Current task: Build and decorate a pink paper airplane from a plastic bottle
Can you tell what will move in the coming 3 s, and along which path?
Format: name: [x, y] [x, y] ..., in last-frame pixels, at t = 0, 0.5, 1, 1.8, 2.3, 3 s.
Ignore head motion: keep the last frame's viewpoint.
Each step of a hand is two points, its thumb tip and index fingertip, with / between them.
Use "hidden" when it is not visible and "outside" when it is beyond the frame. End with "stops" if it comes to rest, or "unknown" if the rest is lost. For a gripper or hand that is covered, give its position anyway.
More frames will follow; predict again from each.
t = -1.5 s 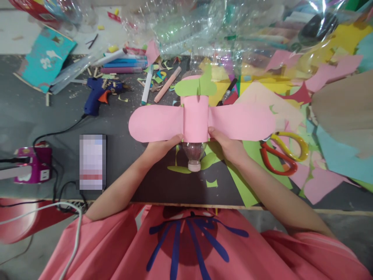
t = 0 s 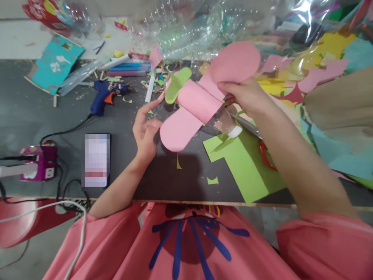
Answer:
plastic bottle airplane with pink wings: [199, 103] [189, 103] [188, 102] [186, 99] stops
left hand: [160, 120]/[157, 105] [185, 137]/[190, 128] [187, 136]/[192, 124] [202, 158]/[209, 152] [205, 160]/[213, 152] [212, 159]/[220, 151]
right hand: [217, 87]/[218, 84] [195, 80]/[193, 83] [209, 132]/[206, 135] [211, 138]/[212, 140] [212, 136]/[213, 139] [235, 143]/[232, 131]

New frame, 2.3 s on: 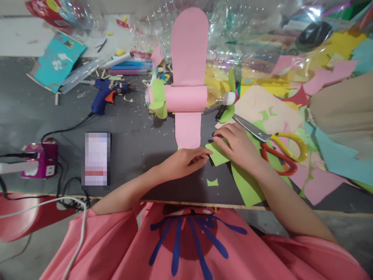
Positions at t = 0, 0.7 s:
left hand: [206, 161]/[213, 154] [212, 160]/[221, 152]
right hand: [213, 138]/[214, 140] [237, 145]/[233, 132]

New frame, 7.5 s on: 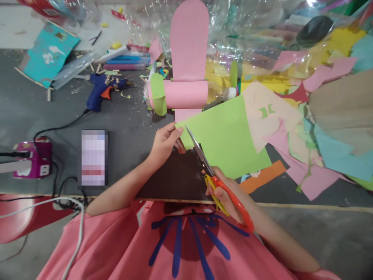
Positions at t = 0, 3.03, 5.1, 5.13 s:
large green paper sheet: [228, 138] [228, 144] [238, 159] [238, 159]
red and yellow scissors: [212, 176] [241, 167] [272, 149] [272, 149]
small green paper strip: hidden [182, 138] [253, 84] [256, 84]
left hand: [188, 128]/[181, 136] [182, 129]/[177, 137] [144, 111]/[139, 91] [144, 111]/[139, 91]
right hand: [216, 187]/[201, 175] [231, 172]/[236, 171] [240, 114]/[248, 89] [245, 113]/[250, 89]

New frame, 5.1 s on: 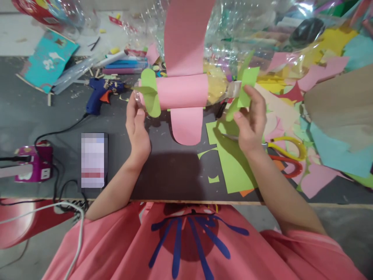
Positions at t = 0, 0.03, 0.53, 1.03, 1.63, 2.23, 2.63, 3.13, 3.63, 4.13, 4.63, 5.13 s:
plastic bottle airplane with pink wings: [185, 91] [186, 92] [192, 107] [193, 105] stops
small green paper strip: [248, 86] [251, 86] [238, 96] [234, 109] [233, 109] stops
blue hot glue gun: [100, 90] [100, 90] [100, 90] [100, 90] [104, 89] [155, 88] [168, 99] [167, 99] [160, 97] [150, 94] [139, 91] [141, 91]
left hand: [142, 114]/[137, 94] [142, 114]/[137, 94] [155, 111]/[152, 100] [105, 92]/[90, 82] [122, 103]/[93, 97] [168, 113]/[136, 90] [167, 119]/[149, 100] [167, 119]/[152, 102] [159, 118]/[145, 100] [147, 117]/[136, 102] [138, 115]/[122, 91] [141, 115]/[125, 91]
right hand: [237, 114]/[243, 90] [241, 113]/[245, 90] [229, 110]/[231, 102] [220, 116]/[221, 103] [219, 117]/[219, 103] [216, 116]/[218, 103] stops

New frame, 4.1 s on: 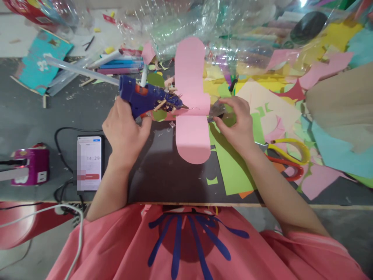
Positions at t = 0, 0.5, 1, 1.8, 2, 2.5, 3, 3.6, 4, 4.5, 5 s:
small green paper strip: [229, 110] [229, 110] [229, 110] [229, 110] [229, 110] [229, 110] [229, 109] [230, 109] [244, 88] [198, 87] [190, 101]
blue hot glue gun: [144, 96] [133, 93] [135, 93] [146, 95] [142, 95] [107, 81] [102, 86] [94, 93] stops
left hand: [143, 118]/[131, 103] [134, 117]/[116, 93] [136, 117]/[119, 93] [143, 118]/[135, 108] [140, 118]/[132, 107] [123, 110]/[95, 85] unknown
right hand: [214, 119]/[215, 102] [213, 118]/[216, 102] [213, 119]/[216, 103] [213, 119]/[216, 103] [213, 118]/[216, 102] [214, 118]/[216, 102] [215, 118]/[217, 102] [217, 116]/[218, 102] [246, 108]/[235, 100] [207, 89]/[210, 85] [196, 95]/[198, 101]

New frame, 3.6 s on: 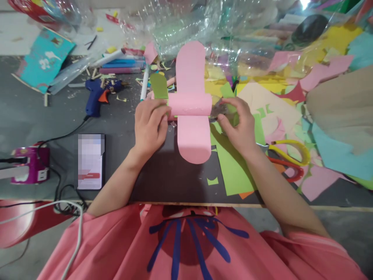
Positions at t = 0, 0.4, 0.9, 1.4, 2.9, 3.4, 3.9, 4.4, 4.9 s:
small green paper strip: [231, 110] [246, 89] [200, 87] [192, 101] [189, 109] stops
left hand: [167, 119]/[173, 111] [167, 118]/[172, 113] [170, 119]/[173, 113] [169, 120]/[173, 113] [177, 128]/[179, 112] [176, 127]/[179, 112] [178, 129]/[180, 113] [181, 131]/[184, 114] [183, 131]/[184, 114]
right hand: [219, 116]/[220, 103] [248, 109]/[237, 100] [209, 89]/[213, 86] [198, 95]/[200, 101] [196, 105]/[193, 106] [210, 94]/[212, 93] [190, 112]/[191, 100] stops

